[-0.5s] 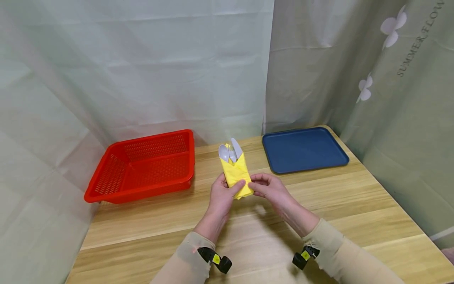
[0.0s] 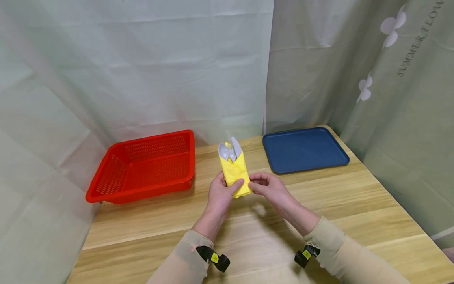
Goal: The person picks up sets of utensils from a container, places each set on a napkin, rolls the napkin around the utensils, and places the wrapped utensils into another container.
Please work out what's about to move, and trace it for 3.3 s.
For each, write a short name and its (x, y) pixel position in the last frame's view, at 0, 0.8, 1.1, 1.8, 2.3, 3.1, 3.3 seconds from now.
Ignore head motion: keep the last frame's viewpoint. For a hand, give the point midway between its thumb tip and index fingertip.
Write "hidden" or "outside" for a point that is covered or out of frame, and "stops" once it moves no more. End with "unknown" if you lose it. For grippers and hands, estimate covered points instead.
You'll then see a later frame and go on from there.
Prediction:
utensils wrapped in yellow napkin: (235, 169) (226, 166) (219, 163) (197, 157) (184, 155) (168, 153) (167, 153)
left hand: (232, 176) (223, 173) (217, 171) (193, 167) (179, 165) (161, 162) (160, 162)
right hand: (240, 182) (238, 181) (234, 180) (218, 183) (208, 183) (192, 188) (191, 188)

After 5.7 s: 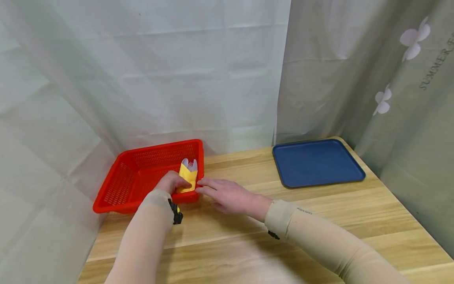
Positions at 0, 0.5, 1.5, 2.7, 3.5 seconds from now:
left hand: (180, 182) (180, 182) (178, 185) (176, 180) (178, 171)

